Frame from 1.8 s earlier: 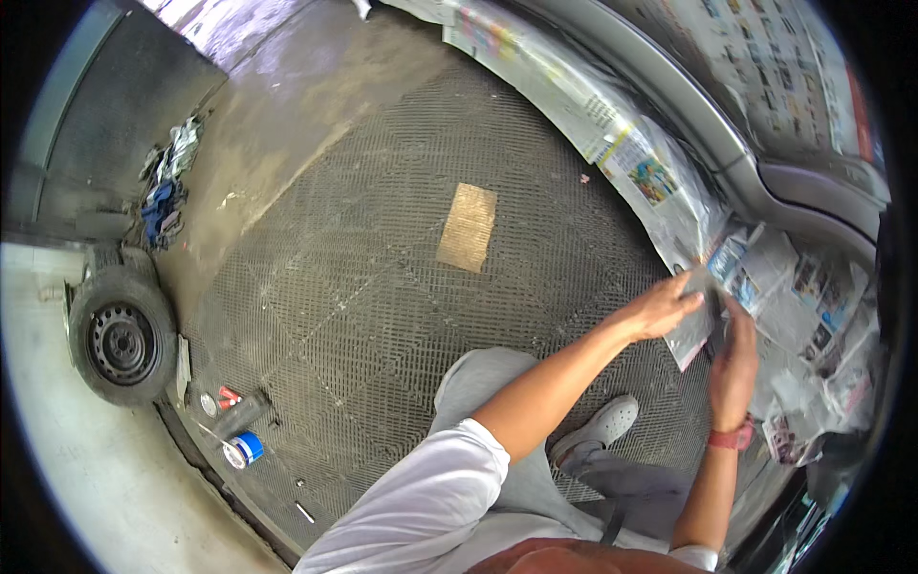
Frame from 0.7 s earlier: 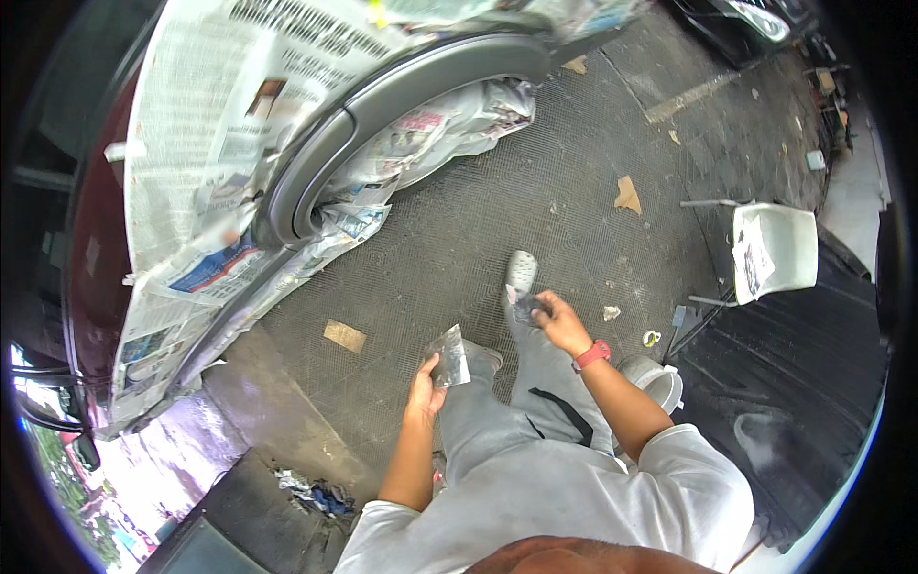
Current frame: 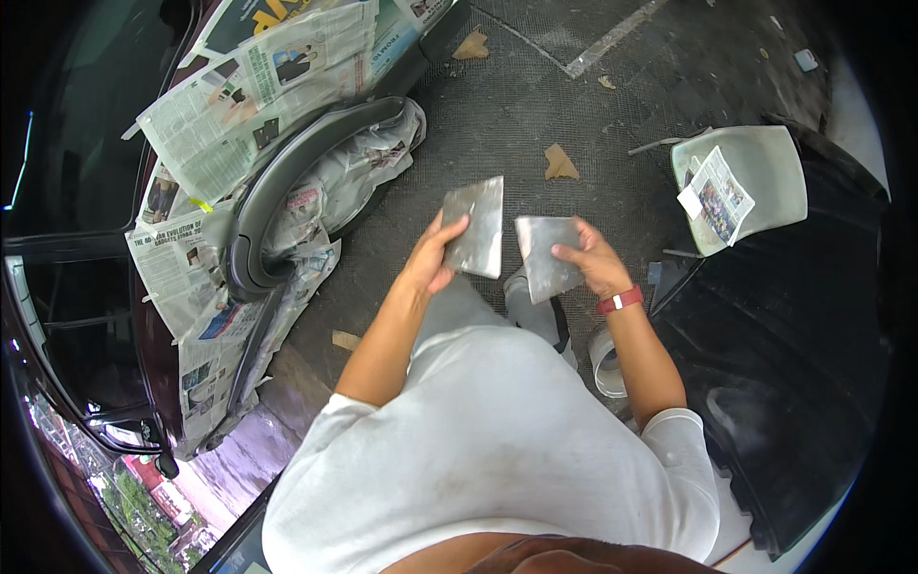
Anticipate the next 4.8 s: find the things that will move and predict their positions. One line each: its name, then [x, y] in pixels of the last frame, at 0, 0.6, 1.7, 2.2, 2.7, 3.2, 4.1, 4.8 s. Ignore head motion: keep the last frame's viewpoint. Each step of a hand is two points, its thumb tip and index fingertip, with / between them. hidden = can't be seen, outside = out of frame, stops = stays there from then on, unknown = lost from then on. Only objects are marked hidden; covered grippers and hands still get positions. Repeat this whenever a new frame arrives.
metal putty spreader: [473, 227] [529, 36] outside outside outside outside outside outside
metal putty spreader: [551, 257] [598, 51] outside outside outside outside outside outside
left hand: [470, 219]/[473, 201] [518, 26]/[508, 26] outside outside outside outside outside outside
right hand: [553, 250]/[550, 225] [614, 71]/[578, 48] outside outside outside outside outside outside

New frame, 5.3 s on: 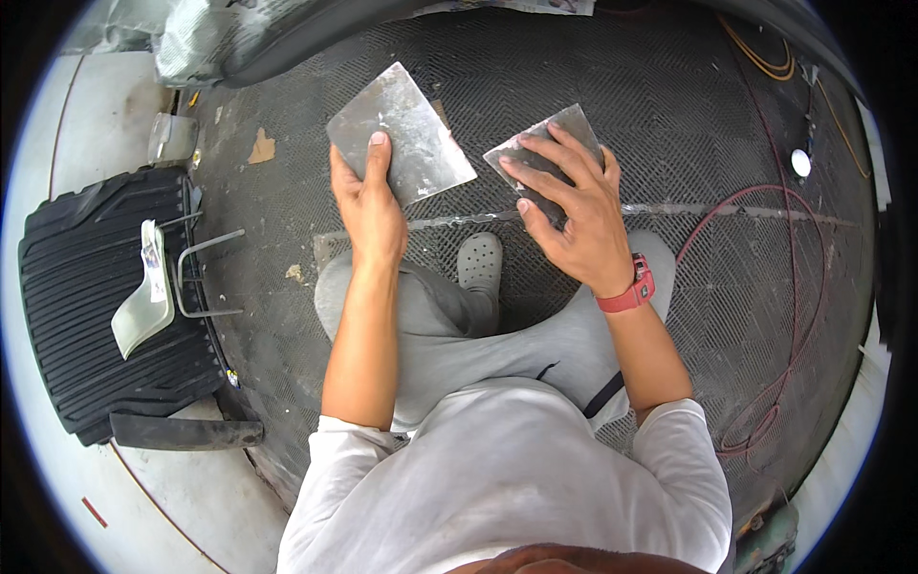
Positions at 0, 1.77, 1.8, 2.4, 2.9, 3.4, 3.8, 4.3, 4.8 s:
metal putty spreader: [400, 138] [406, 150] [407, 150] [408, 152] [414, 144] [494, 137] [679, 155] [820, 292] [825, 297]
metal putty spreader: [546, 162] [652, 15] [665, 21] [679, 25] [611, 95] [584, 185] [727, 319] [789, 345] [831, 344]
left hand: [377, 133]/[370, 119] [379, 144]/[377, 129] [378, 144]/[377, 129] [380, 146]/[378, 131] [389, 138]/[388, 126] [477, 129]/[467, 109] [676, 159]/[668, 125] [832, 279]/[828, 256] [832, 281]/[822, 270]
right hand: [526, 204]/[509, 176] [603, 23]/outside [610, 24]/outside [635, 19]/outside [578, 109]/[581, 76] [546, 224]/[547, 185] [680, 377]/[703, 342] [782, 351]/[797, 336] [808, 318]/[806, 313]

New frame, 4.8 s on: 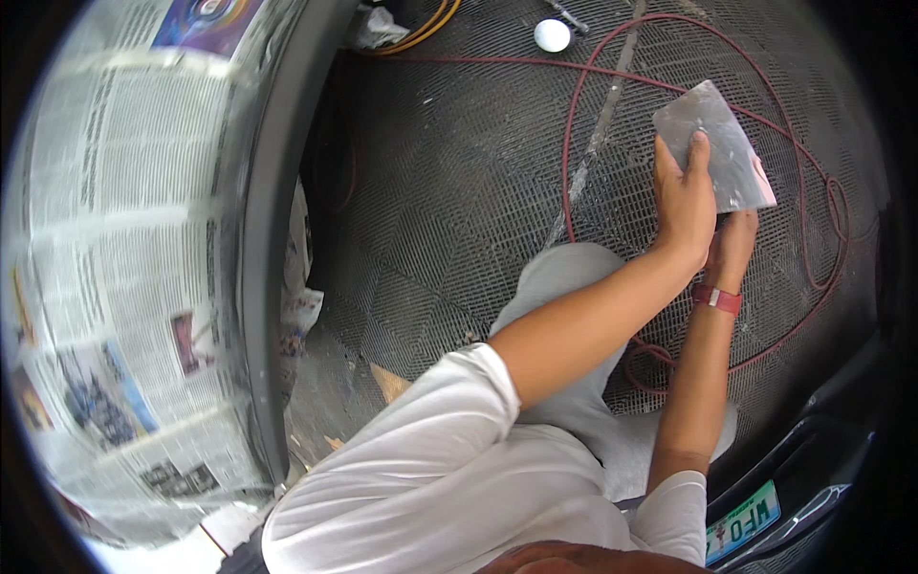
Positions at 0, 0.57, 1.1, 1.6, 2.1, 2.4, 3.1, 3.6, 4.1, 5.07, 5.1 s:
metal putty spreader: [714, 149] [647, 111] [544, 90] [543, 52] outside outside hidden hidden outside outside outside
metal putty spreader: [755, 268] [820, 142] outside outside hidden hidden hidden hidden hidden outside outside
left hand: [695, 133]/[680, 119] [634, 97]/[623, 93] [533, 82]/[527, 77] [529, 38]/[510, 40] outside outside unknown
right hand: [736, 172]/[734, 153] [829, 185]/[823, 122] outside outside unknown

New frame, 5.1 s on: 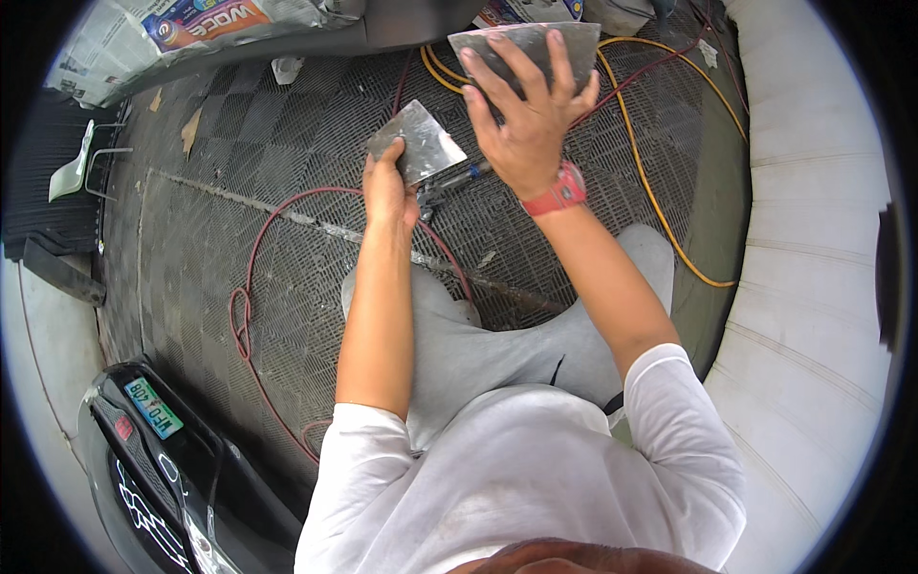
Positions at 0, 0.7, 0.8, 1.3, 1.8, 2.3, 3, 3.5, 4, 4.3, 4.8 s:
metal putty spreader: [417, 142] [421, 137] [421, 136] [420, 136] [422, 136] [422, 134] [423, 136] [425, 131] [490, 106] [530, 106] [475, 100]
metal putty spreader: [525, 66] [499, 48] [499, 49] [500, 49] [500, 45] [499, 44] [505, 58] [503, 71] [587, 146] [606, 155] [677, 93]
left hand: [398, 139]/[398, 130] [404, 133]/[404, 126] [403, 132]/[402, 124] [402, 132]/[402, 125] [407, 129]/[405, 124] [407, 130]/[405, 122] [407, 128]/[406, 122] [408, 127]/[407, 117] [474, 95]/[476, 85] [519, 96]/[514, 84] [458, 93]/[461, 92]
right hand: [471, 93]/[463, 63] [444, 74]/[435, 48] [446, 75]/[435, 51] [446, 74]/[436, 51] [447, 72]/[436, 48] [452, 71]/[440, 51] [457, 81]/[444, 58] [469, 98]/[460, 74] [561, 172]/[555, 145] [577, 173]/[575, 148] [723, 113]/[686, 79]

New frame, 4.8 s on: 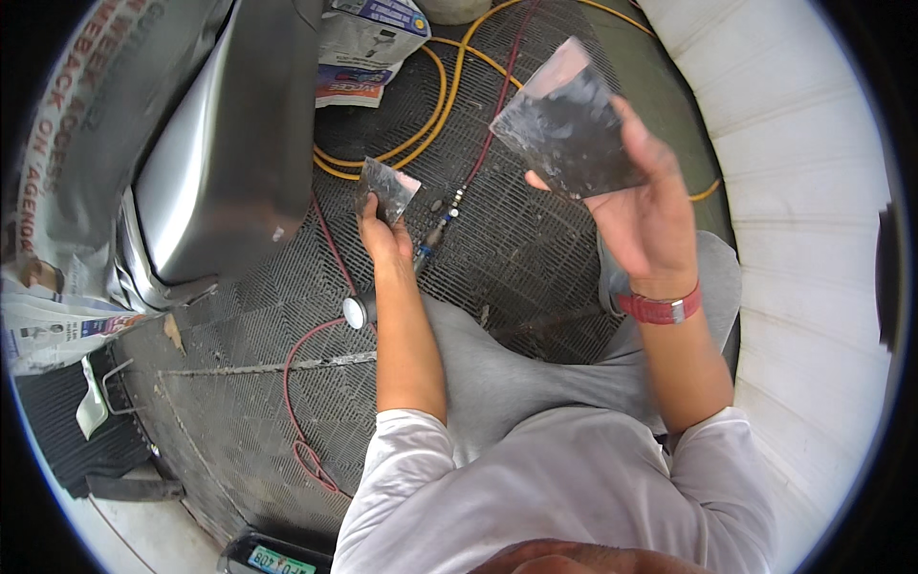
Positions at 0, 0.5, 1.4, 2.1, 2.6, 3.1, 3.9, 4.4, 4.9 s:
metal putty spreader: [387, 189] [383, 203] [502, 223] [447, 118] [448, 122] [445, 120] [396, 103] [405, 55] [447, 83]
metal putty spreader: [571, 125] [525, 22] [416, 91] [397, 1] outside outside [466, 20] [527, 8] outside
left hand: [368, 195]/[370, 188] [370, 202]/[362, 197] [485, 210]/[437, 218] [433, 100]/[412, 111] [433, 110]/[417, 119] [431, 108]/[418, 118] [382, 94]/[342, 117] [399, 49]/[346, 63] [433, 75]/[399, 88]
right hand: [638, 120]/[572, 93] outside [436, 50]/[398, 76] [401, 7]/outside [335, 21]/[307, 2] [332, 22]/[305, 4] [498, 21]/[449, 18] [550, 48]/[516, 28] outside

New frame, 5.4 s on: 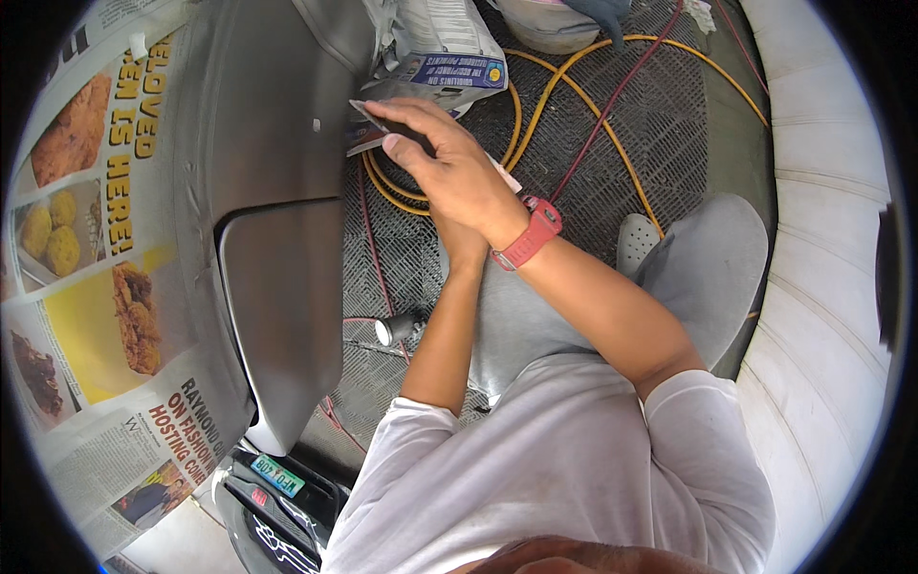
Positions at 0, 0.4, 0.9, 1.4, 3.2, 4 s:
metal putty spreader: [499, 174] [390, 222] [392, 284] [397, 294] [416, 345] [417, 340]
metal putty spreader: [392, 129] [366, 139] [363, 134] [358, 140] outside [291, 1]
left hand: [479, 176]/[453, 159] [397, 223]/[375, 221] [384, 288]/[363, 293] [388, 296]/[368, 302] [401, 356]/[385, 348] [403, 350]/[387, 343]
right hand: [389, 142]/[373, 108] [364, 158]/[347, 125] [364, 156]/[343, 123] [361, 160]/[339, 129] [322, 13]/outside [297, 34]/outside

